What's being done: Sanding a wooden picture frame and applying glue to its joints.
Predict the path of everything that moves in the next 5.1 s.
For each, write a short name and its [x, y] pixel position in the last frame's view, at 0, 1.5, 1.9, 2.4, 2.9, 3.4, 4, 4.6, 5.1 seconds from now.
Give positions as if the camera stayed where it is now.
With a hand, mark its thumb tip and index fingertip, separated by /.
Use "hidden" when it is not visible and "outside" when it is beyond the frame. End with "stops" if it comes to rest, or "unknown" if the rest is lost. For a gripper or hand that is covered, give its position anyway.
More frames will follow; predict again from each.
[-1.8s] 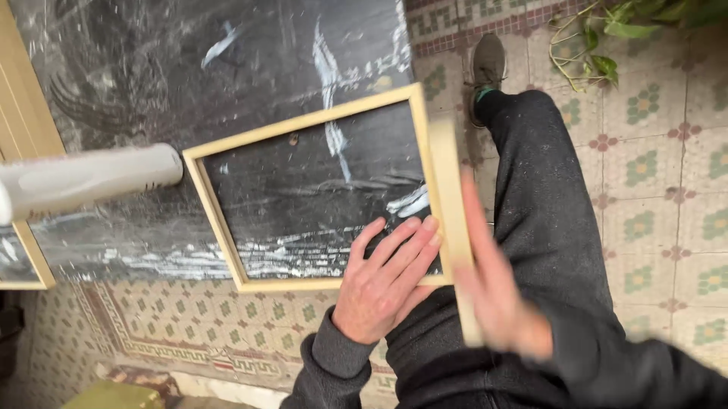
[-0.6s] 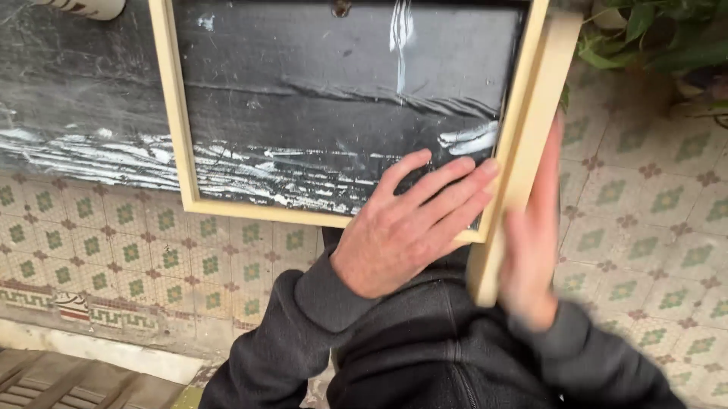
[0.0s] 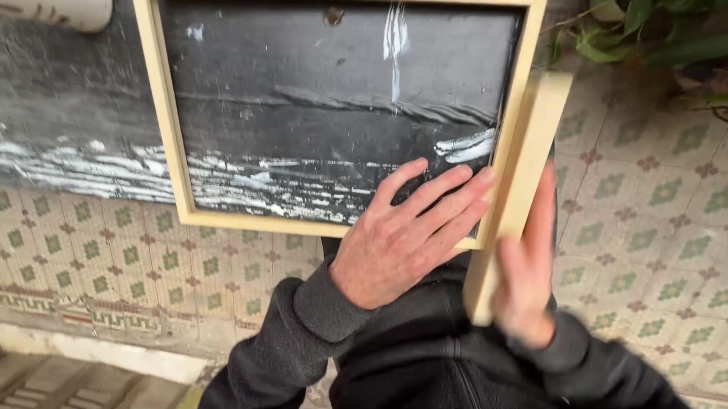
light wooden picture frame: [338, 116] [342, 124] [335, 132] [335, 130] [339, 130] [346, 106] [394, 112] [419, 140] [420, 88]
long wooden sanding block: [518, 199] [543, 6] [532, 92] [540, 52] [525, 29] [598, 127] [606, 168] [629, 175] [548, 232]
left hand: [463, 247]/[490, 192] [458, 247]/[487, 197] [460, 253]/[481, 200] [458, 246]/[482, 196] [454, 253]/[478, 199] [468, 241]/[486, 186] [530, 121]/[542, 21] [301, 53]/[302, 24] [290, 126]/[280, 110]
right hand: [513, 211]/[552, 141] [533, 82]/[558, 6] [514, 159]/[556, 85] [550, 78]/[566, 17] [543, 48]/[559, 29] [600, 146]/[628, 100] [606, 180]/[633, 136] [625, 194]/[655, 144] [563, 261]/[587, 198]

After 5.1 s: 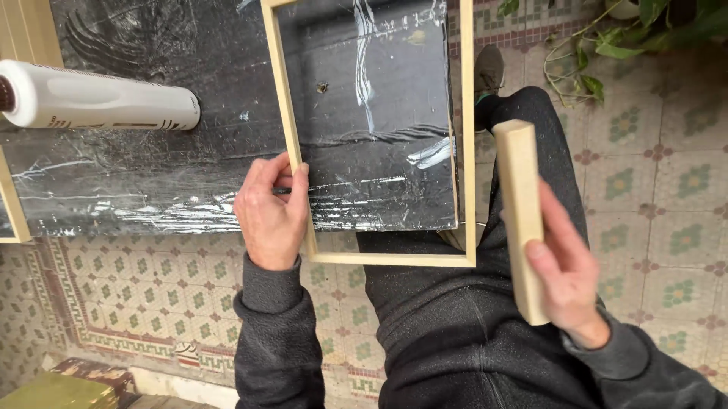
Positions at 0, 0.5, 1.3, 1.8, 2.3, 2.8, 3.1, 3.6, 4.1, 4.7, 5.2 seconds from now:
light wooden picture frame: [378, 125] [375, 138] [381, 137] [375, 139] [382, 141] [381, 142] [380, 134] [375, 116] [364, 128] [359, 136] [376, 131]
long wooden sanding block: [521, 222] [499, 227] [488, 207] [484, 228] [475, 190] [474, 131] [468, 217] [481, 190] [491, 165] [471, 53] outside
left hand: [303, 166]/[297, 157] [304, 176]/[297, 168] [465, 256]/[447, 184] [465, 252]/[453, 180] [463, 258]/[451, 186] [457, 254]/[449, 185] [450, 252]/[443, 179] [455, 256]/[458, 180] [452, 263]/[448, 197] [447, 270]/[436, 211] [454, 260]/[452, 191]
right hand: [539, 245]/[550, 188] [506, 250]/[509, 199] [486, 234]/[498, 183] [478, 240]/[503, 187] [463, 196]/[494, 140] [466, 125]/[484, 76] [461, 213]/[489, 158] [480, 179]/[496, 123] [480, 160]/[490, 97] [465, 87]/[485, 14] [486, 9]/outside

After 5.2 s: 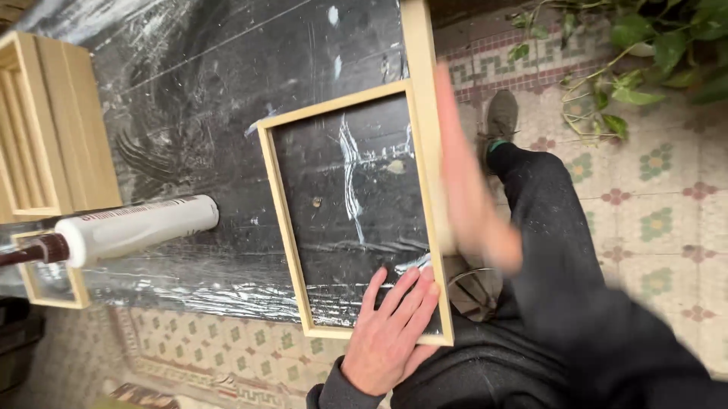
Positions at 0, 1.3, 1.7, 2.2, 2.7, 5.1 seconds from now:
light wooden picture frame: [358, 218] [368, 198] [360, 223] [362, 241] [358, 231] [353, 212]
long wooden sanding block: [427, 119] [445, 303] [438, 318] [444, 328] [434, 306] hidden
left hand: [437, 347]/[432, 283] [430, 337]/[422, 274] [435, 340]/[420, 277] [431, 318]/[425, 284] [433, 331]/[420, 289] [423, 338]/[411, 278]
right hand: [447, 138]/[445, 75] [434, 272]/[469, 209] [432, 319]/[465, 254] [436, 334]/[459, 289] [435, 317]/[431, 283] unknown

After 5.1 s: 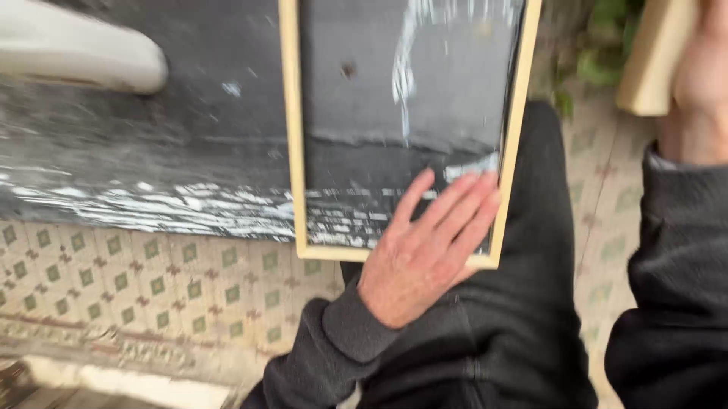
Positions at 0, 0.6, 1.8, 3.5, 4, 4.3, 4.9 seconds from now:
light wooden picture frame: [404, 114] [405, 122] [473, 84] [406, 104] [389, 76] [403, 100] [410, 101]
long wooden sanding block: hidden [585, 206] [552, 144] outside [598, 130] [604, 174] [600, 184]
left hand: [470, 273]/[491, 195] [485, 270]/[500, 196] [528, 244]/[557, 116] [465, 274]/[489, 189] [482, 248]/[479, 208] [512, 64]/[452, 37] [469, 293]/[490, 279]

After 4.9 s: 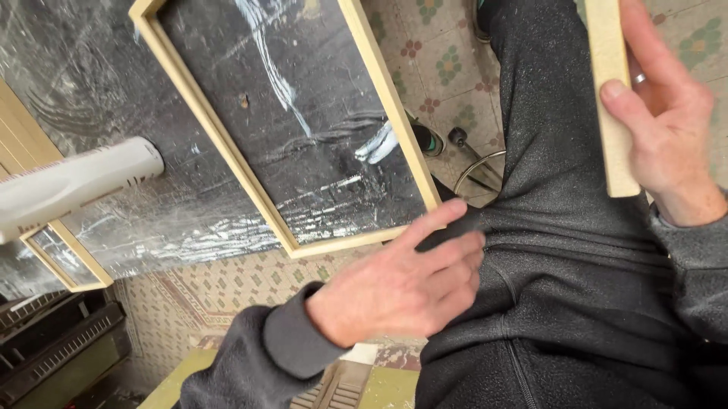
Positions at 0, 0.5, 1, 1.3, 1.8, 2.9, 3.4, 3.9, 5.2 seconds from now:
light wooden picture frame: [296, 114] [320, 110] [330, 137] [321, 128] [318, 116] [283, 146] [289, 152] [295, 149] [296, 144]
long wooden sanding block: [612, 80] [620, 80] [593, 180] [503, 216] [473, 208] [466, 202] [456, 193] [440, 134] [423, 186]
left hand: [436, 278]/[450, 260] outside [191, 193]/[181, 186] [194, 196]/[187, 191] [194, 181]/[185, 178] [437, 224]/[400, 167] [439, 224]/[423, 167] [438, 223]/[420, 171] [453, 228]/[419, 176]
right hand: [602, 85]/[630, 8] [620, 105]/[648, 19] [608, 226]/[629, 128] [519, 249]/[514, 167] [486, 247]/[483, 163] [475, 248]/[482, 163] [464, 227]/[473, 145] [435, 143]/[446, 58] [425, 216]/[435, 118]

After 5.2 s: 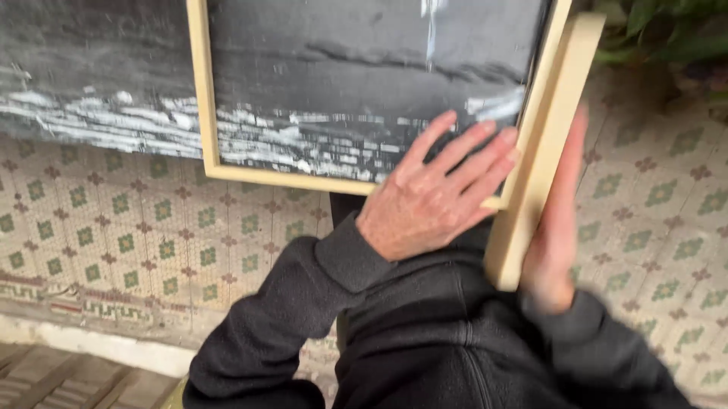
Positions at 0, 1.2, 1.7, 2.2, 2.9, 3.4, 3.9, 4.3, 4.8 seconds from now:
light wooden picture frame: [370, 74] [364, 62] [387, 55] [430, 52] [437, 47] [438, 47] [435, 47] [432, 46] [425, 50]
long wooden sanding block: [544, 151] [557, 86] [533, 88] [536, 134] [551, 63] [541, 81] [554, 78] [570, 21] [539, 31]
left hand: [495, 216]/[510, 151] [492, 208]/[513, 142] [483, 203]/[508, 147] [482, 198]/[506, 142] [476, 191]/[501, 133] [477, 198]/[503, 139] [481, 199]/[506, 142] [481, 194]/[504, 138] [496, 198]/[523, 141]
right hand: [560, 172]/[579, 100] [563, 136]/[602, 66] [554, 112]/[572, 61] [530, 145]/[569, 80] [533, 104]/[579, 40] [526, 119]/[563, 55] [537, 149]/[575, 87] [549, 94]/[585, 34] [557, 8]/outside

